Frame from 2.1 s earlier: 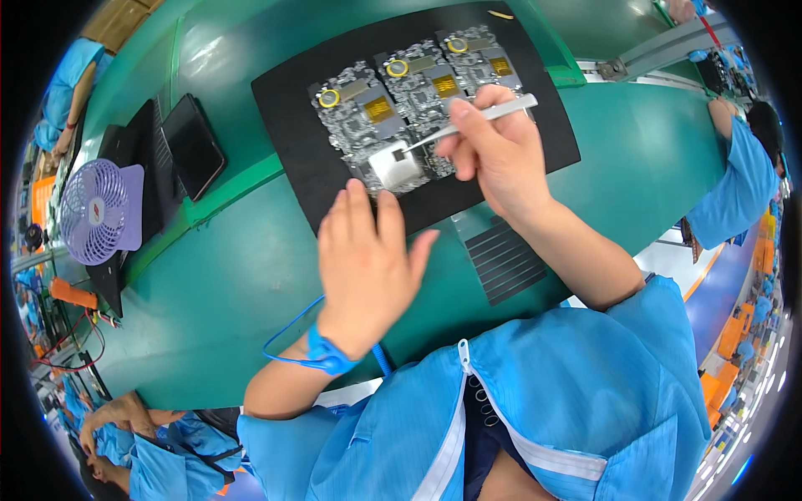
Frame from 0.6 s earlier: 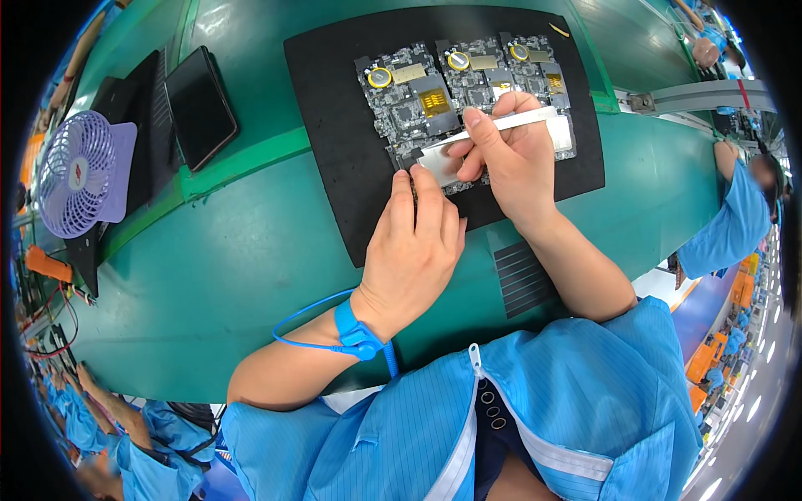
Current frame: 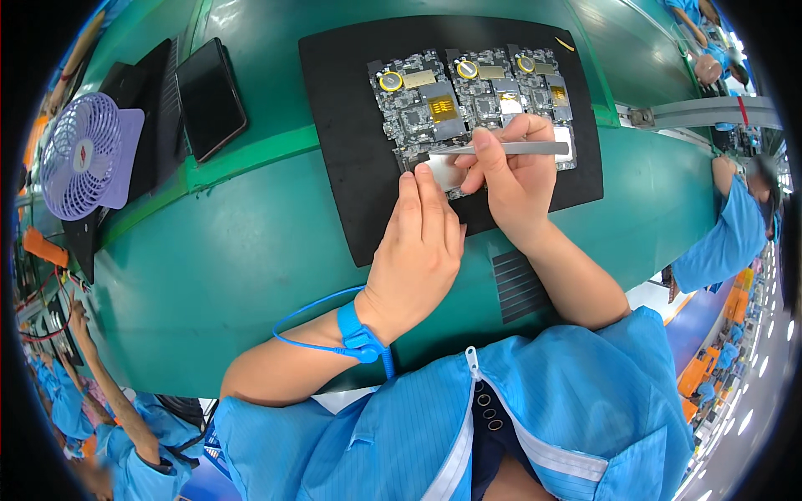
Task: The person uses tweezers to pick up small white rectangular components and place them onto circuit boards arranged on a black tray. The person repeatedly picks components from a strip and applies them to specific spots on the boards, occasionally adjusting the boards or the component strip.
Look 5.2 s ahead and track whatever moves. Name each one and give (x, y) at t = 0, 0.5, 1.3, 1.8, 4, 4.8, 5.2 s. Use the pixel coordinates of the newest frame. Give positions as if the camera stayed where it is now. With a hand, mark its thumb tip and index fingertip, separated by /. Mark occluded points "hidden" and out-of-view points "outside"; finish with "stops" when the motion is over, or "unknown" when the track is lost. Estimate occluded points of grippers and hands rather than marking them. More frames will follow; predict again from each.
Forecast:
metal tweezers: (499, 148) (488, 178) (505, 139) (475, 152) (612, 219) (566, 207) (567, 207)
left hand: (449, 232)/(435, 195) (449, 231)/(432, 192) (438, 209)/(433, 175) (440, 214)/(436, 176) (493, 273)/(513, 243) (504, 277)/(524, 242) (504, 278)/(524, 240)
right hand: (478, 137)/(500, 132) (452, 163)/(478, 160) (490, 137)/(490, 127) (448, 151)/(456, 143) (628, 211)/(613, 213) (553, 198)/(561, 200) (558, 195)/(564, 199)

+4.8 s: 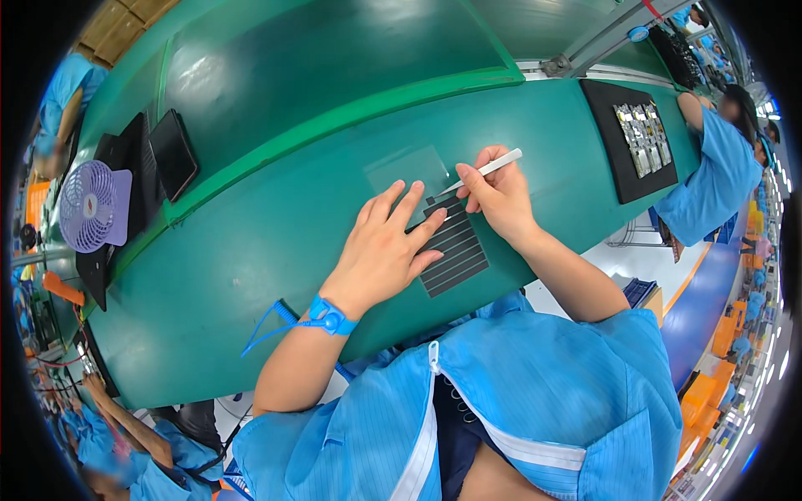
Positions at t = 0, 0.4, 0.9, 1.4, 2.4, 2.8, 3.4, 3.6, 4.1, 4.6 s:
metal tweezers: (480, 172) (479, 171) (486, 102) (492, 95) (476, 81) (472, 81) (489, 86) (486, 85) (478, 83) (480, 92)
left hand: (433, 254)/(442, 215) (434, 254)/(443, 214) (447, 266)/(454, 220) (444, 243)/(449, 201) (432, 210)/(423, 179) (348, 215)/(318, 192) (395, 262)/(358, 196) unknown
right hand: (461, 167)/(475, 168) (463, 162)/(476, 165) (481, 86)/(489, 97) (494, 84)/(491, 87) (494, 71)/(488, 81) (492, 71)/(486, 81) (497, 77)/(495, 86) (489, 83)/(480, 93) (489, 71)/(485, 87) (494, 84)/(492, 92)

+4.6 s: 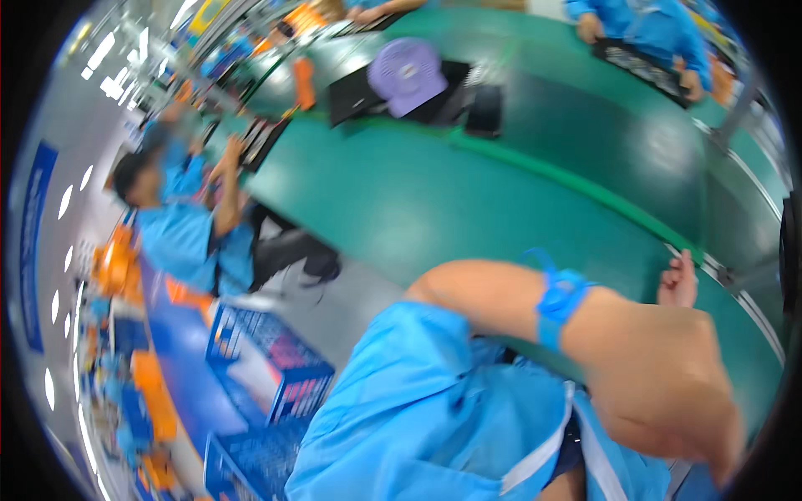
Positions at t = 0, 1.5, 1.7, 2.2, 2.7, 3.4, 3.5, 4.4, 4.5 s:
metal tweezers: (674, 252) (682, 255) (682, 255) (695, 260) (653, 267) stops
black tray with three circuit boards: (643, 70) (632, 128) (631, 127) (603, 202) (579, 225) stops
left hand: (671, 444)/(703, 454) (596, 136)/(594, 136) (596, 135)/(593, 136) (551, 247)/(554, 242) (554, 285)/(565, 269) (592, 295)/(609, 278) stops
right hand: (685, 253)/(681, 258) (690, 243)/(683, 252) (690, 244)/(683, 252) (703, 250)/(699, 260) (658, 251)/(659, 262) (653, 257)/(658, 268) stops

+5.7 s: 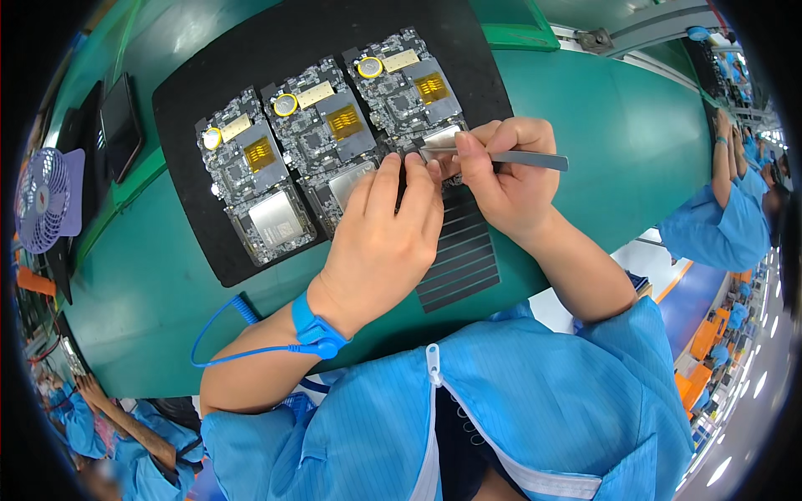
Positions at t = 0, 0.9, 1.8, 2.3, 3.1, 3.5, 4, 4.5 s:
metal tweezers: (495, 157) (541, 187) (540, 181) (532, 163) (415, 143) (415, 144) (414, 156) (413, 179)
small black square sticker: hidden (472, 192) (472, 192) (461, 176) (336, 179) (334, 179) (332, 183) (329, 187)
left hand: (414, 210)/(431, 168) (463, 279)/(471, 218) (460, 278)/(469, 220) (427, 292)/(428, 232) (360, 250)/(348, 208) (357, 249)/(349, 208) (350, 256)/(349, 205) (352, 255)/(351, 209)
right hand: (449, 144)/(479, 143) (525, 172)/(545, 174) (523, 167)/(541, 168) (531, 142)/(542, 148) (393, 127)/(420, 123) (394, 122)/(422, 132) (388, 145)/(424, 138) (366, 173)/(400, 168)

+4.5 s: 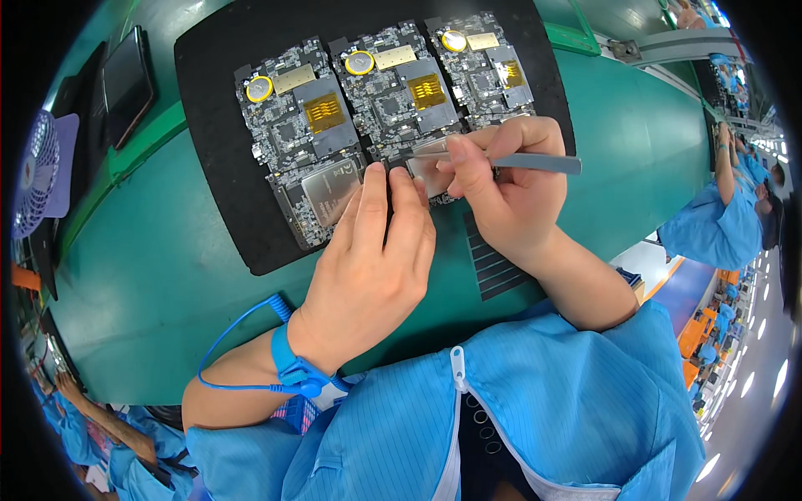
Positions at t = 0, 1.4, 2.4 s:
metal tweezers: (494, 160) (582, 173) (406, 143)
small black square sticker: hidden (518, 184) (309, 182)
left hand: (405, 239)/(413, 188) (499, 268)/(513, 209) (357, 255)/(340, 205)
right hand: (444, 149)/(479, 147) (573, 157)/(580, 165) (374, 129)/(412, 120)

